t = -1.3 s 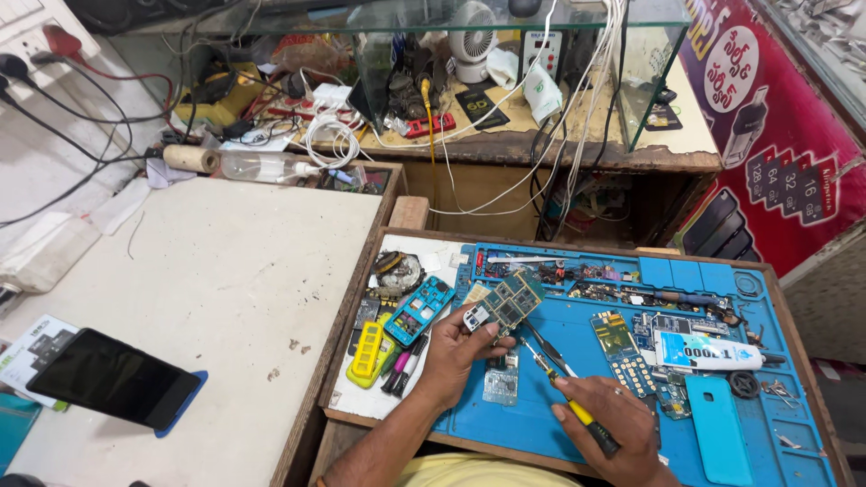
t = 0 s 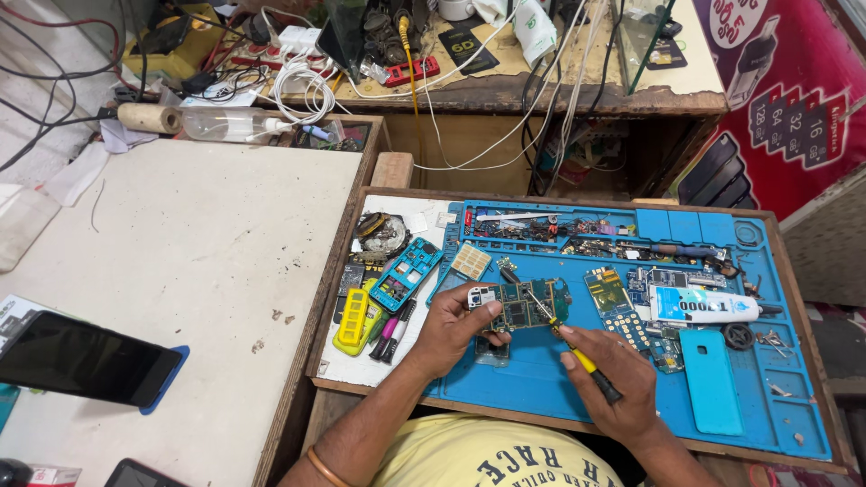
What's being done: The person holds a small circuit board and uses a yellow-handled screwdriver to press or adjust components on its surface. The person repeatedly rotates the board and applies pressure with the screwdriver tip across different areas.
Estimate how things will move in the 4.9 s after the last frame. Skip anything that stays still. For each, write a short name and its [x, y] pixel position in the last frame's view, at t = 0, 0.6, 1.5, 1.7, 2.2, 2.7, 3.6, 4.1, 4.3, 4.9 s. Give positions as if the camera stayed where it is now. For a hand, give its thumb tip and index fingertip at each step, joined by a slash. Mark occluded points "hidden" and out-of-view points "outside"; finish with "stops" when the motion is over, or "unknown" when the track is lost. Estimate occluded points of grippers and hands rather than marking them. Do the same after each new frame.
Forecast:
green circuit board: [521, 304] [499, 286] [520, 334] [523, 328] [528, 324] [526, 321] [526, 333] [531, 324] [541, 327] [535, 330]
yellow-handled screwdriver: [578, 354] [580, 341] [583, 342] [586, 336] [596, 333] [596, 333] [586, 344] [594, 337] [603, 322] [592, 345]
left hand: [495, 306]/[505, 296] [475, 285]/[486, 287] [499, 312]/[510, 312] [493, 304]/[508, 312] [475, 293]/[498, 313] [474, 290]/[496, 312] [495, 309]/[501, 304] [495, 309]/[500, 302] [507, 333]/[509, 316] [504, 328]/[508, 287]
right hand: [564, 357]/[564, 329] [573, 357]/[567, 334] [541, 378]/[567, 324] [544, 371]/[569, 320] [553, 365]/[578, 314] [552, 365]/[577, 315] [547, 370]/[569, 328] [549, 369]/[575, 320] [566, 349]/[581, 310] [575, 367]/[563, 353]

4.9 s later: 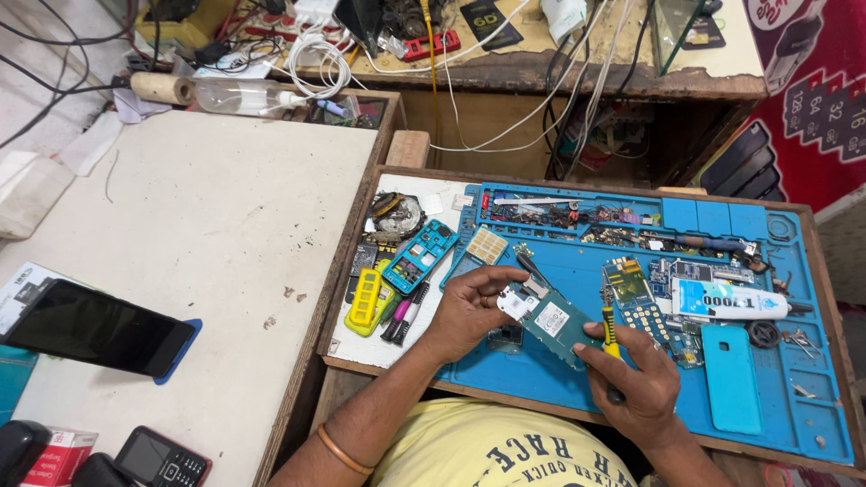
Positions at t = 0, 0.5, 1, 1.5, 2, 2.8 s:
yellow-handled screwdriver: [610, 338] [593, 345] [581, 344] [597, 333] [612, 324] [615, 316]
left hand: [519, 316]/[525, 275] [521, 304]/[526, 269] [517, 305]/[510, 259] [519, 303]/[521, 267] [512, 293]/[515, 292] [504, 285]/[502, 302]
right hand: [591, 359]/[580, 346] [582, 366]/[565, 352] [568, 368]/[562, 354] [570, 366]/[574, 345] [584, 342]/[593, 329] [561, 358]/[593, 302]

